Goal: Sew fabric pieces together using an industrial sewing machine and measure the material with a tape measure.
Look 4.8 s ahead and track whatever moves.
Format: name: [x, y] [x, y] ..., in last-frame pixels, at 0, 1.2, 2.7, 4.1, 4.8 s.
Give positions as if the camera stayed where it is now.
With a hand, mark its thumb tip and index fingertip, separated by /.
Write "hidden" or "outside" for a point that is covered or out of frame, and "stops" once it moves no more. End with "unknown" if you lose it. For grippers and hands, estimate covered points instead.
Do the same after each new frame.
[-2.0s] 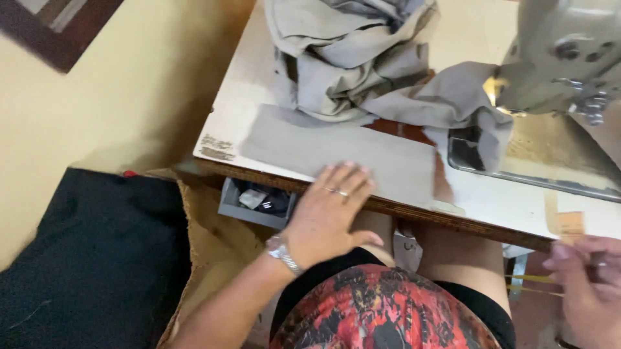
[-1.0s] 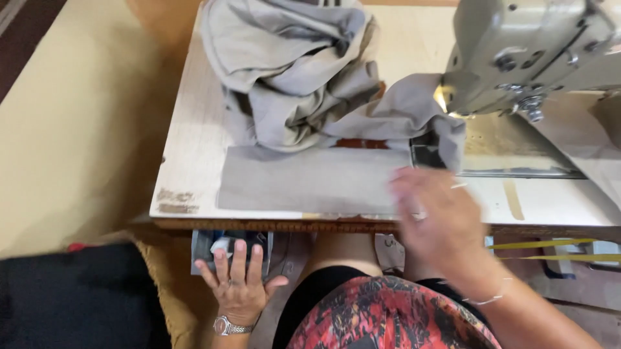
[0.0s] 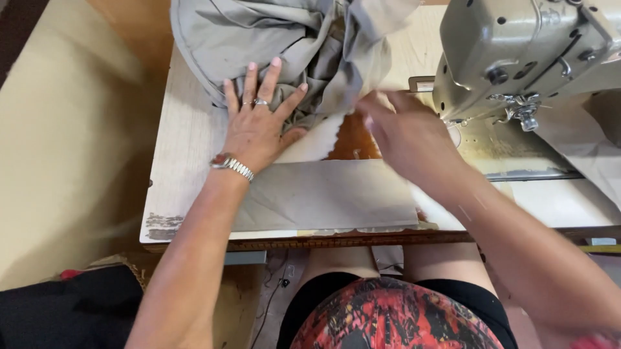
grey fabric strip with white interfacing: [325, 196] [363, 166] [349, 163] [354, 149] [351, 147]
left hand: [306, 132]/[307, 84] [372, 185]/[381, 188] [407, 177]/[441, 159] [436, 216]/[439, 164] [435, 209]/[437, 161]
right hand: [375, 122]/[357, 105] [460, 178]/[477, 188] [445, 166]/[462, 169] [454, 156]/[460, 155] [457, 158]/[456, 154]

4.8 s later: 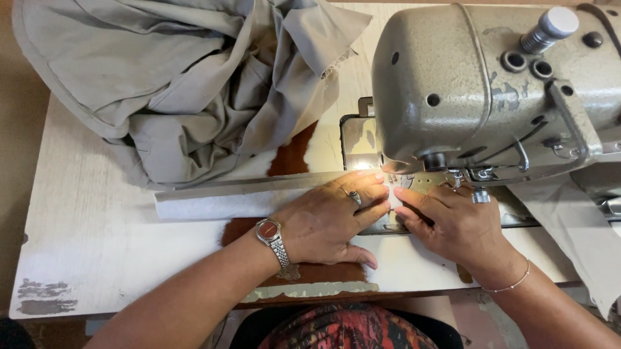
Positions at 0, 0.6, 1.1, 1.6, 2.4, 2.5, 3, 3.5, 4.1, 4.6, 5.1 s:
left hand: [373, 267]/[381, 204] [382, 264]/[378, 208] [380, 196]/[357, 176] [379, 192]/[352, 187] [382, 209]/[382, 208] [380, 210]/[383, 209] [380, 204]/[386, 195] [386, 199]/[394, 192] [384, 200]/[391, 195] [369, 203]/[385, 199] [365, 198]/[385, 197]
right hand: [401, 205]/[403, 197] [403, 207]/[400, 195] [400, 212]/[406, 206] [405, 215]/[399, 204] [401, 216]/[400, 205] [402, 215]/[398, 204] [405, 211]/[396, 195] [405, 211]/[398, 195] [406, 212]/[397, 197] [581, 209]/[590, 195] unknown

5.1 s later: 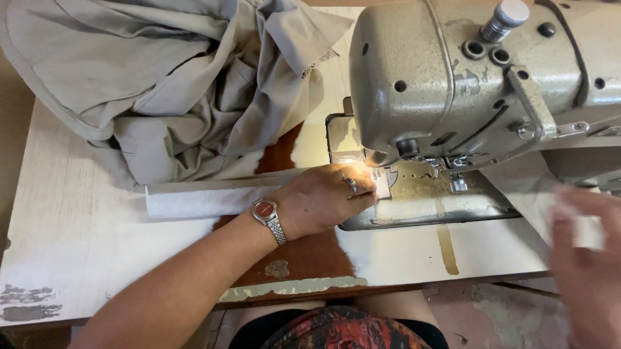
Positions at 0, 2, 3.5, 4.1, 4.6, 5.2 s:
grey fabric strip with white interfacing: [264, 190] [250, 173] [233, 179] [253, 173] [271, 180] [271, 176]
flat grey fabric rectangle: [534, 194] [534, 194] [530, 175] [537, 191] stops
left hand: [353, 196]/[372, 194] [352, 157]/[357, 164] [332, 147]/[322, 152] [334, 133]/[341, 130] [341, 120]/[345, 118] [361, 113]/[350, 108]

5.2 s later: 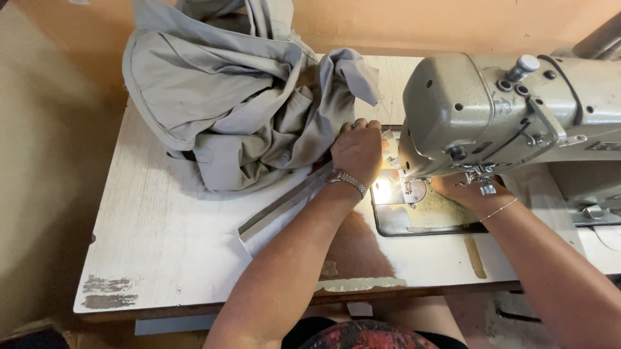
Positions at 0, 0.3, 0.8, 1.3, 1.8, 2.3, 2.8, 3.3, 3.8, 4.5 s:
grey fabric strip with white interfacing: [303, 196] [291, 203] [358, 296] [390, 334] [387, 335] [387, 335] [396, 330] outside [373, 292] [407, 295]
metal thread snips: hidden hidden [440, 252] [442, 251] [433, 252] [424, 252] [458, 266] [477, 287] [486, 215] hidden
left hand: [385, 141]/[374, 138] [377, 136]/[365, 136] [386, 245]/[382, 245] [365, 288]/[378, 308] [371, 289]/[386, 296] [354, 297]/[365, 288] [395, 296]/[391, 301] outside/[437, 304] [352, 285]/[370, 252] [356, 296]/[365, 285]
right hand: [459, 186]/[467, 167] [455, 189]/[473, 178] [401, 241]/[403, 244] [409, 254]/[415, 250] [381, 270]/[388, 259] [394, 259]/[401, 244] [418, 269]/[419, 268] [434, 297]/[430, 287] [498, 238]/[476, 216] [521, 288]/[504, 256]

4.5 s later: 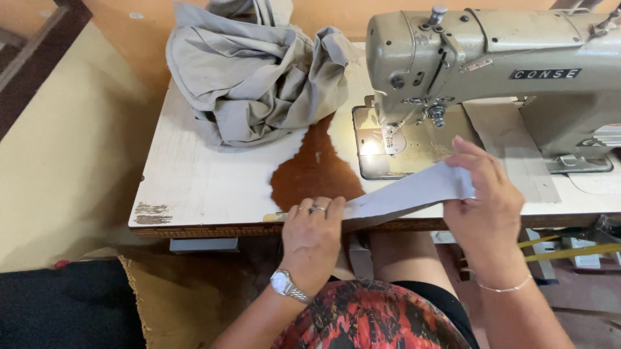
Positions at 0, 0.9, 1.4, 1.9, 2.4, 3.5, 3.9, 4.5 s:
grey fabric strip with white interfacing: [374, 206] [345, 193] [346, 198] [345, 196] [348, 191] [350, 198] [347, 201] [340, 197]
left hand: [334, 209]/[341, 199] [300, 237]/[297, 202] [279, 194]/[258, 201] [283, 193]/[259, 201] [301, 200]/[287, 183] [358, 268]/[328, 197] [331, 271]/[304, 203] [305, 255]/[278, 206]
right hand: [468, 197]/[447, 166] [421, 189]/[429, 182] [423, 197]/[433, 176] [353, 238]/[355, 196] [339, 261]/[343, 200] [345, 258]/[349, 206] [374, 260]/[376, 205] [281, 276]/[285, 198]

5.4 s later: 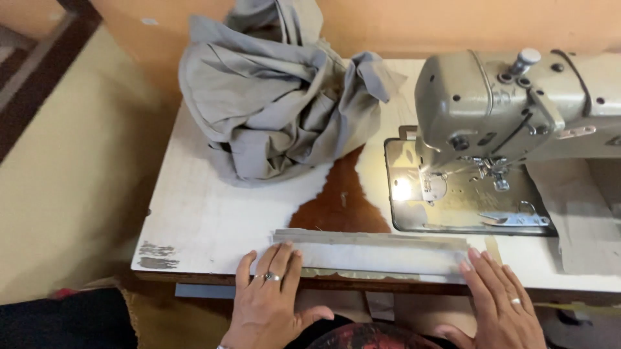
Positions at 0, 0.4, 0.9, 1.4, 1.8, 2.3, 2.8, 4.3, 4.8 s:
crumpled grey garment: [281, 99] [273, 80] [224, 90] [208, 165] [210, 174] [218, 188] [215, 195] [247, 182] [263, 156]
left hand: [333, 308]/[299, 250] [364, 106]/[375, 66] outside/[91, 47] [139, 327]/[81, 246] [248, 218]/[240, 191] [246, 183]/[243, 195] [196, 190]/[207, 203] [370, 260]/[331, 217] [372, 213]/[371, 202]
right hand: [433, 326]/[461, 263] [409, 333]/[410, 290] outside/[314, 331] [280, 212]/[271, 197] [320, 201]/[319, 200] [324, 289]/[314, 285] [308, 260]/[308, 258] [427, 256]/[429, 258] [423, 248]/[441, 254]

